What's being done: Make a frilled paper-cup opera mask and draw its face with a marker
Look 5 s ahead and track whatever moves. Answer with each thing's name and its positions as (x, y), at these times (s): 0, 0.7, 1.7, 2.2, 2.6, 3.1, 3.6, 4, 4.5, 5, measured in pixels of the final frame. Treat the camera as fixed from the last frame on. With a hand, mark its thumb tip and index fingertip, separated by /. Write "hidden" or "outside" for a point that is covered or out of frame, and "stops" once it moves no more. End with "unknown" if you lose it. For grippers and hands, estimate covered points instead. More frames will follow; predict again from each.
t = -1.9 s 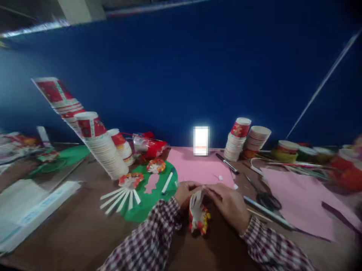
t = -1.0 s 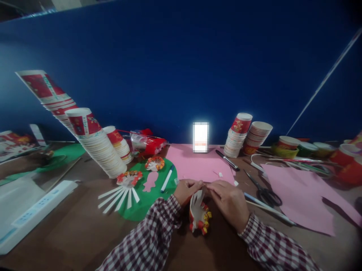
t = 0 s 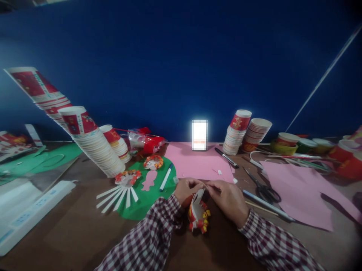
frilled paper-cup mask piece: (198, 211) (199, 209) (199, 211) (201, 209) (202, 210) (202, 209) (202, 209) (202, 206) (201, 198) (204, 197)
left hand: (205, 184)/(204, 188) (205, 184)/(204, 186) (203, 183)/(203, 186) (204, 185)/(204, 184) (204, 186)/(202, 180) (203, 182)/(202, 182) (205, 186)/(200, 179) (205, 188)/(200, 180) (195, 175)/(202, 176) (201, 185)/(201, 175)

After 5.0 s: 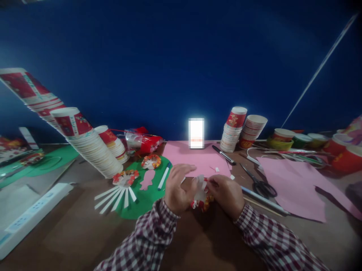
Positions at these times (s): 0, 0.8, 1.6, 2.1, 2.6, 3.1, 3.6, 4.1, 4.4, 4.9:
frilled paper-cup mask piece: (200, 194) (201, 196) (198, 195) (200, 201) (199, 204) (198, 207) (198, 205) stops
right hand: (210, 182)/(209, 184) (210, 182)/(209, 183) (207, 184)/(205, 183) stops

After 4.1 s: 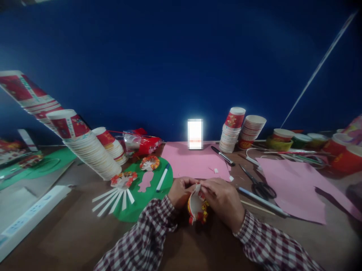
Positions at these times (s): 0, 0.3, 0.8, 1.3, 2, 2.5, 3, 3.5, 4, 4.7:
left hand: (202, 186)/(201, 186) (201, 184)/(201, 183) (202, 185)/(203, 182) (202, 187)/(201, 192) (200, 185)/(201, 187) (201, 187)/(195, 175) (201, 186)/(199, 182) (201, 188)/(202, 186) (199, 184)/(199, 188) (200, 186)/(198, 185)

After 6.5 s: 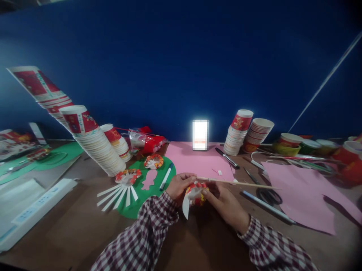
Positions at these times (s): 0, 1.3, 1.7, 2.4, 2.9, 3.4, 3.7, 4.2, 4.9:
frilled paper-cup mask piece: (195, 196) (202, 208) (202, 208) (205, 212) (207, 213) (204, 211) (203, 212) (201, 212) (208, 198)
thin wooden stick: (238, 183) (253, 208) (255, 210) (251, 203) (250, 204) (249, 199) (250, 198) (250, 199) (253, 199)
left hand: (198, 177)/(196, 177) (205, 184)/(202, 181) (207, 189)/(202, 183) (205, 192)/(207, 197) (205, 192)/(205, 201) (204, 192)/(201, 200) (204, 194)/(202, 197) (204, 196)/(202, 193) (205, 191)/(205, 174)
right hand: (204, 190)/(205, 189) (211, 191)/(207, 196) (210, 192)/(204, 192) (211, 194)/(206, 196) (210, 193)/(205, 196) (213, 189)/(208, 185) (213, 193)/(207, 181) (209, 197)/(204, 182) (214, 185)/(216, 187)

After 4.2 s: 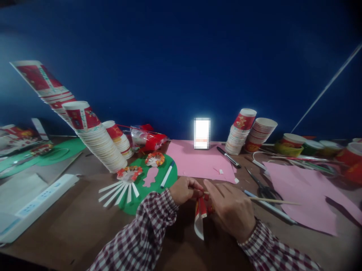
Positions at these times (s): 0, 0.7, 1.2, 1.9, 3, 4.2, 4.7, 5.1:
frilled paper-cup mask piece: (202, 210) (209, 197) (206, 195) (207, 197) (204, 199) (200, 198) (202, 212) (211, 208)
thin wooden stick: (252, 198) (255, 199) (261, 199) (254, 202) (248, 200) (241, 197) (248, 200) (254, 200)
left hand: (206, 195)/(203, 191) (206, 189)/(207, 172) (201, 178)/(203, 182) (202, 186)/(207, 185) (203, 183)/(203, 184) (195, 177)/(196, 181) (206, 187)/(205, 172) (209, 200)/(211, 183)
right hand: (210, 195)/(205, 181) (216, 184)/(217, 186) (216, 184)/(224, 189) (212, 192)/(211, 185) (213, 193)/(207, 185) (209, 198)/(206, 194) (208, 193)/(206, 182) (216, 188)/(216, 185)

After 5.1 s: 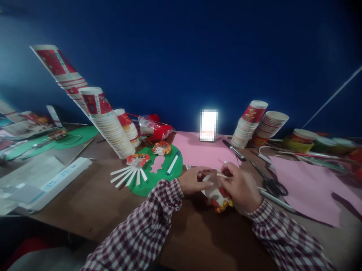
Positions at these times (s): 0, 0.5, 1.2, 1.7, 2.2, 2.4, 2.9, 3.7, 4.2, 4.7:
frilled paper-cup mask piece: (215, 193) (217, 199) (210, 205) (203, 198) (203, 196) (203, 196) (203, 196) (203, 198) stops
thin wooden stick: (258, 188) (262, 191) (253, 187) (259, 187) (253, 186) stops
left hand: (214, 186)/(216, 171) (208, 171)/(216, 186) (214, 183)/(213, 178) (213, 177)/(212, 173) (211, 175)/(211, 174) (212, 175)/(211, 174) (210, 171)/(211, 175) (207, 165)/(210, 175) (209, 170)/(206, 181) (209, 173)/(209, 179)
right hand: (221, 176)/(221, 173) (222, 172)/(221, 165) (217, 178)/(211, 170) (220, 172)/(220, 174) (217, 173)/(214, 172) (216, 173)/(212, 171) (216, 174)/(211, 171) (216, 175)/(212, 174) stops

